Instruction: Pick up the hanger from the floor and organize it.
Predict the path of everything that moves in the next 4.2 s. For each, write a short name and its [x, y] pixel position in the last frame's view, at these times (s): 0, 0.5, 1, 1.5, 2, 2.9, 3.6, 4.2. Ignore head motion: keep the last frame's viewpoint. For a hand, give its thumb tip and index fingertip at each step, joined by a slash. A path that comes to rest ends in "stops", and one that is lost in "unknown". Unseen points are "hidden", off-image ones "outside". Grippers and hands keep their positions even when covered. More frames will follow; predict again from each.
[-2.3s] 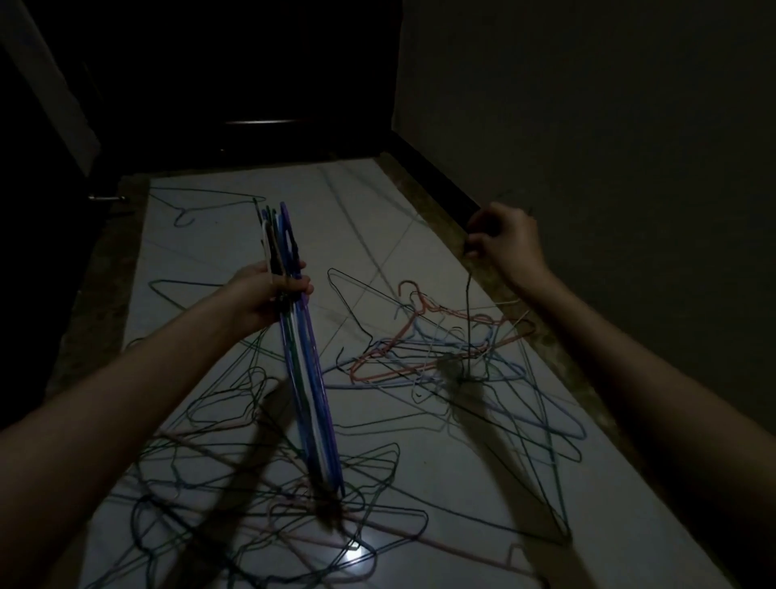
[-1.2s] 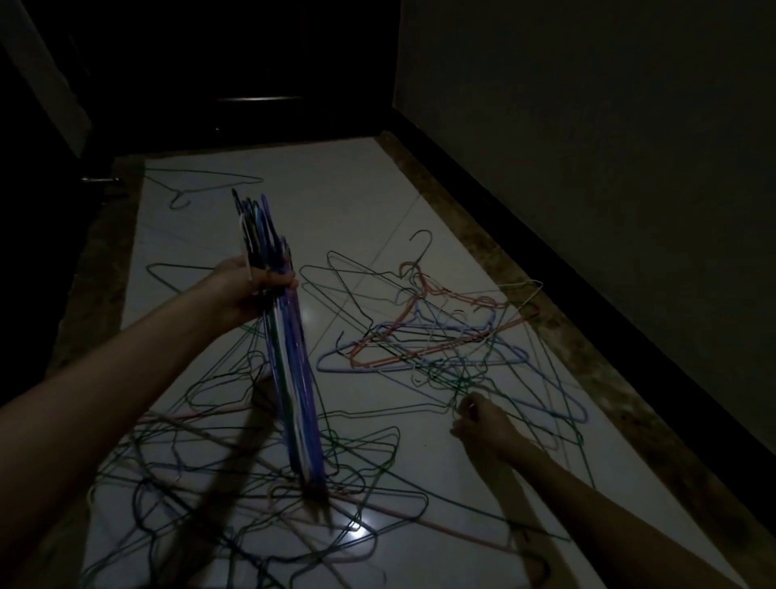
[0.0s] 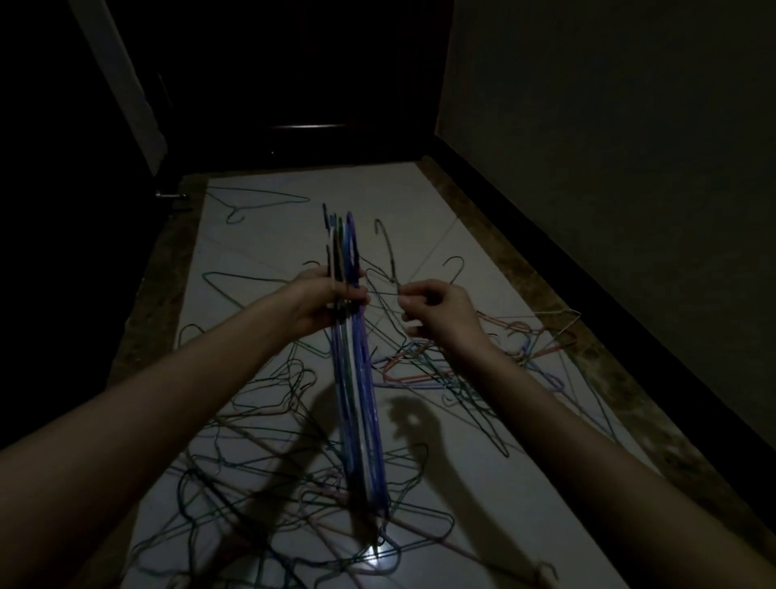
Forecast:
bundle of assorted hangers: [356, 370] [373, 372] [365, 371] [359, 347] [340, 345] [337, 339] [348, 346] [353, 344]
dark green wire hanger: [422, 352] [384, 366] hidden hidden hidden hidden hidden hidden
green wire hanger: [443, 338] [443, 338] [443, 338] [436, 325] [438, 311] [478, 334] [528, 348] [546, 355]
left hand: [366, 297]/[366, 278] [386, 297]/[378, 281] [382, 300]/[381, 284] [370, 286]/[367, 273] [353, 281]/[350, 268] [351, 267]/[350, 251] [362, 274]/[361, 259] [368, 273]/[369, 257]
right hand: [402, 299]/[396, 294] [384, 306]/[377, 298] [403, 320]/[417, 308] [428, 317]/[447, 295] [435, 273]/[428, 283] [487, 285]/[479, 282] [500, 299]/[505, 306] [522, 310]/[526, 316]

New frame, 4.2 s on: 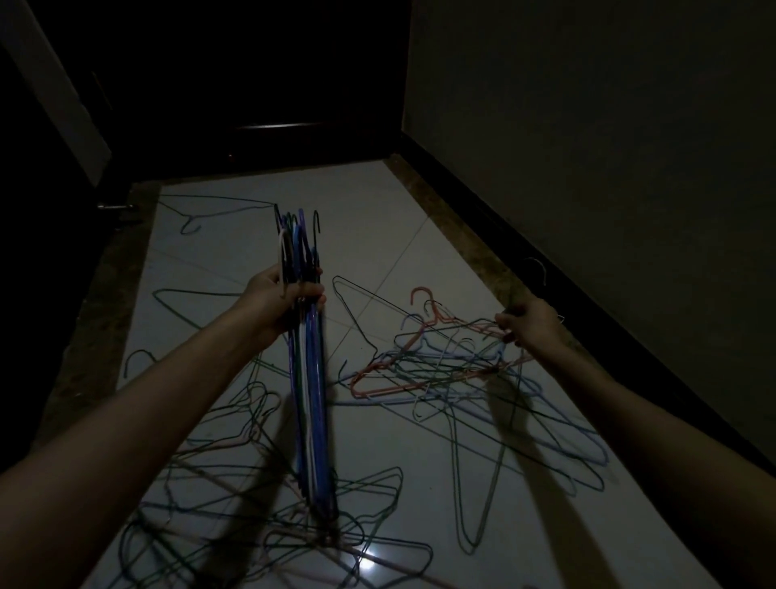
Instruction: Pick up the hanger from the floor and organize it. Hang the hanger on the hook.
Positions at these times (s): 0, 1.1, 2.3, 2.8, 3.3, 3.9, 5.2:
bundle of assorted hangers: [309, 370] [345, 382] [308, 336] [270, 280] outside hidden hidden
green wire hanger: [521, 364] [367, 363] hidden hidden hidden hidden hidden
left hand: [323, 289]/[323, 271] [353, 300]/[354, 279] [312, 289]/[301, 272] [275, 234]/[275, 216] outside unknown
right hand: [495, 315]/[499, 322] [348, 281]/[352, 270] [319, 360]/[323, 304] [316, 291]/[301, 243] outside unknown

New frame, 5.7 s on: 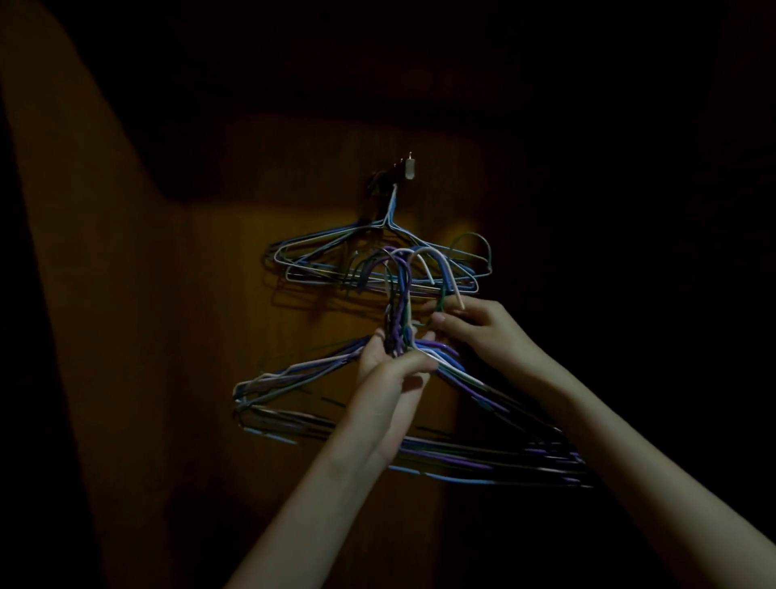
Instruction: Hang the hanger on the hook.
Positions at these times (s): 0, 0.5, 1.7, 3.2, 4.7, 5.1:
bundle of assorted hangers: [406, 407] [380, 411] [321, 449] [336, 317] [338, 319] [341, 322]
green wire hanger: [443, 383] [438, 381] [367, 421] [397, 253] hidden [388, 259]
left hand: [440, 366]/[406, 321] [411, 373]/[385, 327] [358, 406]/[331, 351] [357, 287]/[334, 247] [354, 290]/[343, 256] [357, 292]/[345, 256]
right hand: [430, 314]/[417, 309] [417, 331]/[408, 327] [358, 370]/[363, 363] [443, 238]/[441, 239] unknown

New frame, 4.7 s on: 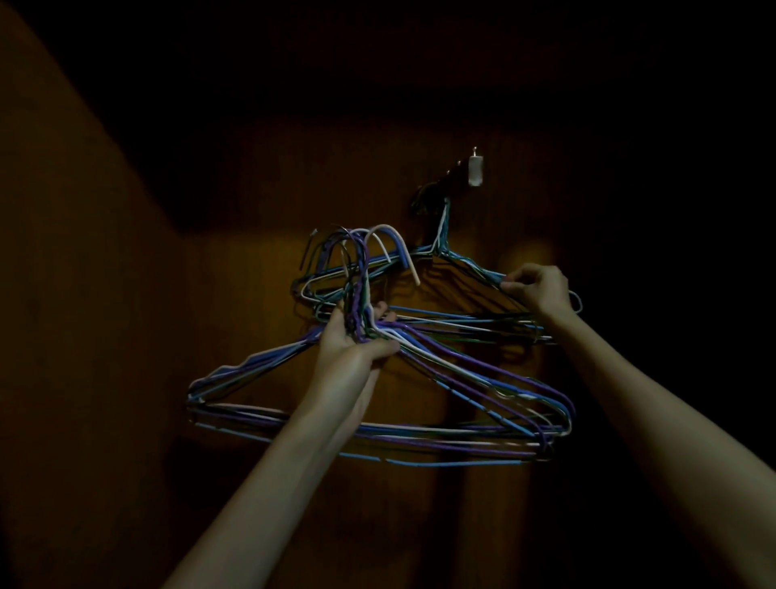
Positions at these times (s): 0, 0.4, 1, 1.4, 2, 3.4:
bundle of assorted hangers: [373, 389] [378, 392] [383, 411] [379, 440] [377, 431] [377, 349]
dark green wire hanger: hidden hidden [411, 401] [428, 385] [467, 375] [438, 292]
purple hanger: [394, 374] [399, 378] [401, 398] [398, 423] [402, 414] [393, 338]
blue hanger: [384, 379] [389, 382] [393, 402] [389, 429] [391, 421] [387, 342]
left hand: [396, 346]/[380, 298] [401, 348]/[383, 297] [412, 368]/[386, 304] [410, 392]/[382, 320] [412, 381]/[389, 313] [401, 309]/[379, 259]

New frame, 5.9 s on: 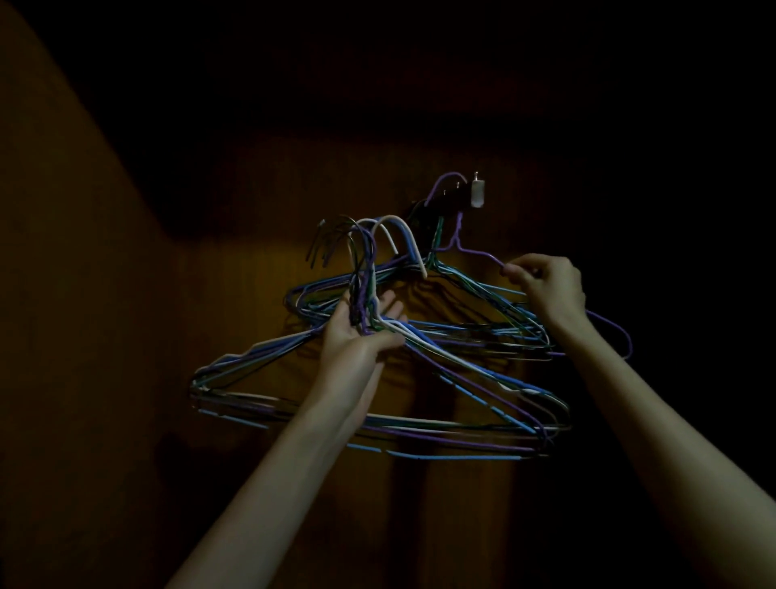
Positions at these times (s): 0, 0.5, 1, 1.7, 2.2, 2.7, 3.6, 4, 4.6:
bundle of assorted hangers: [373, 383] [367, 367] [365, 366] [357, 372] [357, 377] [354, 409] [401, 473] [387, 535] outside
blue hanger: [384, 374] [380, 359] [377, 357] [370, 365] [368, 369] [365, 402] [448, 433] [491, 477] [470, 569]
white hanger: hidden hidden hidden hidden hidden hidden [406, 462] [394, 520] outside
left hand: [402, 341]/[385, 294] [395, 326]/[377, 286] [390, 325]/[362, 273] [383, 335]/[359, 281] [386, 335]/[372, 285] [386, 366]/[359, 301] [435, 423]/[399, 335] unknown

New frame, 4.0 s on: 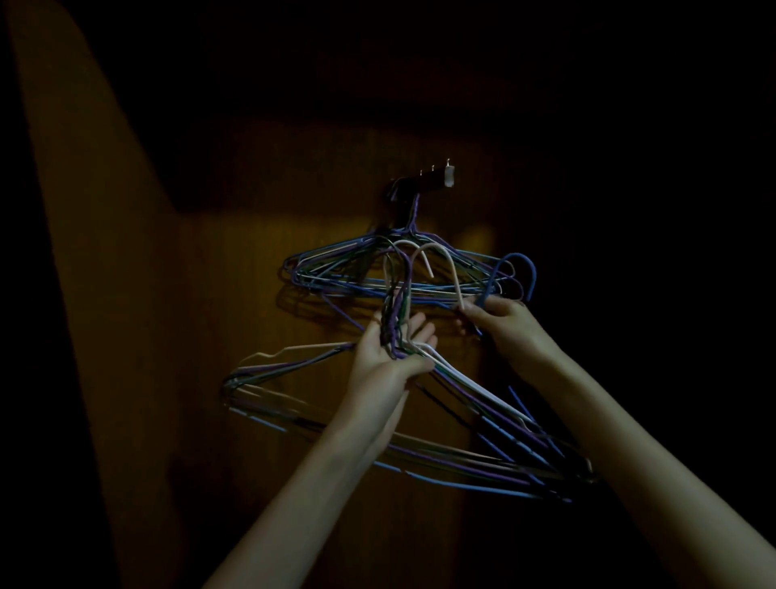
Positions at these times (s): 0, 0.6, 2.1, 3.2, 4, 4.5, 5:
bundle of assorted hangers: [392, 409] [382, 473] [381, 349] [376, 322] [377, 354] [390, 371] [395, 376]
blue hanger: [458, 370] [446, 422] [424, 261] [408, 269] [417, 270] stops
white hanger: [397, 400] [389, 461] [386, 342] [380, 316] [381, 348] [396, 363] [435, 342]
right hand: [458, 306]/[447, 306] [446, 374]/[449, 368] [513, 275]/[513, 272] [456, 262]/[459, 264] [425, 319]/[418, 321] [443, 326]/[443, 339] [488, 312]/[487, 326]

